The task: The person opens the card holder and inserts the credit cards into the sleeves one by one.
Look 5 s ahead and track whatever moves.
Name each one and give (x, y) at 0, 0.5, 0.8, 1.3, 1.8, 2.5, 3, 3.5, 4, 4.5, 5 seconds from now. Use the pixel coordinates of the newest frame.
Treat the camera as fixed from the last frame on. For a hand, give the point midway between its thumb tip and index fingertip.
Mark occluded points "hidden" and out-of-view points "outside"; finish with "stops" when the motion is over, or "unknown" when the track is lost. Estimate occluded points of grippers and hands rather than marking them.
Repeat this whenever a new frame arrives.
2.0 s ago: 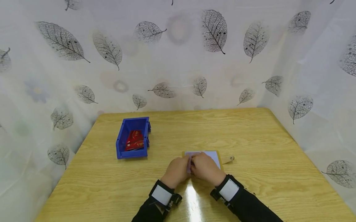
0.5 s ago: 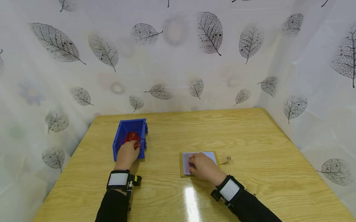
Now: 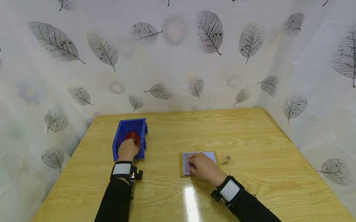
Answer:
red credit card: (135, 141) (135, 140) (135, 139) (129, 135) (144, 131) (182, 153) (191, 160) (200, 157) (206, 161) stops
left hand: (137, 146) (136, 145) (137, 142) (127, 136) (142, 128) (181, 147) (190, 153) (190, 159) (191, 166) stops
right hand: (189, 165) (189, 165) (189, 165) (189, 166) (189, 166) (188, 160) (193, 156) (202, 151) (208, 153) stops

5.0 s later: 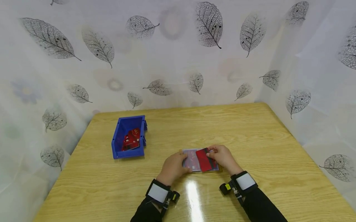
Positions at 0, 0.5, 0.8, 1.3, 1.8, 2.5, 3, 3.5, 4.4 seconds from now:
red credit card: (205, 160) (204, 160) (206, 160) (207, 161) (207, 160) (207, 162) (208, 164) (203, 160) (191, 160)
right hand: (207, 152) (206, 153) (208, 153) (208, 154) (208, 153) (208, 154) (207, 156) (202, 153) (196, 155)

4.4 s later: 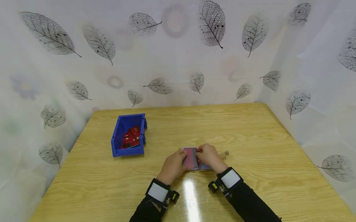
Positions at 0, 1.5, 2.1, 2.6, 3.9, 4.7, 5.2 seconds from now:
yellow card holder with clear sleeves: (197, 159) (181, 161) stops
red credit card: (191, 158) (175, 159) stops
red VIP credit card: hidden hidden hidden hidden (132, 122) (177, 154) (178, 157)
left hand: (188, 162) (147, 134) (134, 134) (130, 135) (130, 126) (173, 150) (175, 152)
right hand: (196, 154) (191, 162) stops

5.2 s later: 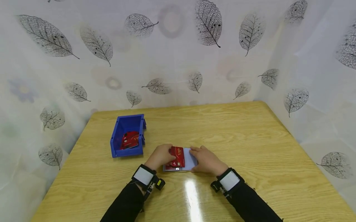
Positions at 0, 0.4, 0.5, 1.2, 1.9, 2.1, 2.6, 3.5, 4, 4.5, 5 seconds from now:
yellow card holder with clear sleeves: (181, 160) (182, 160) (181, 160) (181, 160) (180, 159) (180, 159) (181, 160) (192, 157) stops
red VIP credit card: (177, 157) (178, 158) (178, 158) (188, 158) (193, 159) (190, 158) (189, 159) hidden hidden hidden hidden
left hand: (174, 152) (175, 155) (176, 156) (184, 153) (191, 153) (188, 155) (177, 159) (188, 161) (185, 159) (184, 155) (144, 129)
right hand: (190, 162) (190, 161) (190, 161) (190, 160) (190, 159) (188, 160) (189, 160) (184, 154) (181, 159) (183, 160) (184, 159)

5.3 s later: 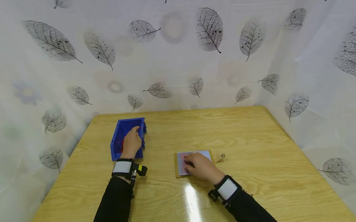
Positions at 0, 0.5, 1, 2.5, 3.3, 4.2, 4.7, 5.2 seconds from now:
red credit card: hidden (135, 139) (137, 139) (185, 158) (202, 161) (200, 162) (202, 168) (196, 161)
left hand: (137, 131) (135, 144) (135, 145) (181, 155) (186, 163) stops
right hand: (184, 164) (184, 164) (184, 164) (187, 159) (207, 158) (204, 160) (204, 163) (200, 159)

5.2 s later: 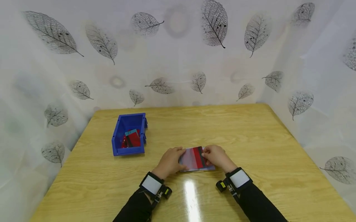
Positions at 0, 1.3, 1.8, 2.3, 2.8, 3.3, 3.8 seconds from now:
red credit card: (198, 158) (186, 160) (186, 160) hidden hidden hidden hidden
left hand: (187, 159) (185, 158) (174, 151) (185, 150) (193, 157) stops
right hand: (202, 156) (206, 151) (212, 155) (203, 154) (198, 156) (193, 155) (195, 156)

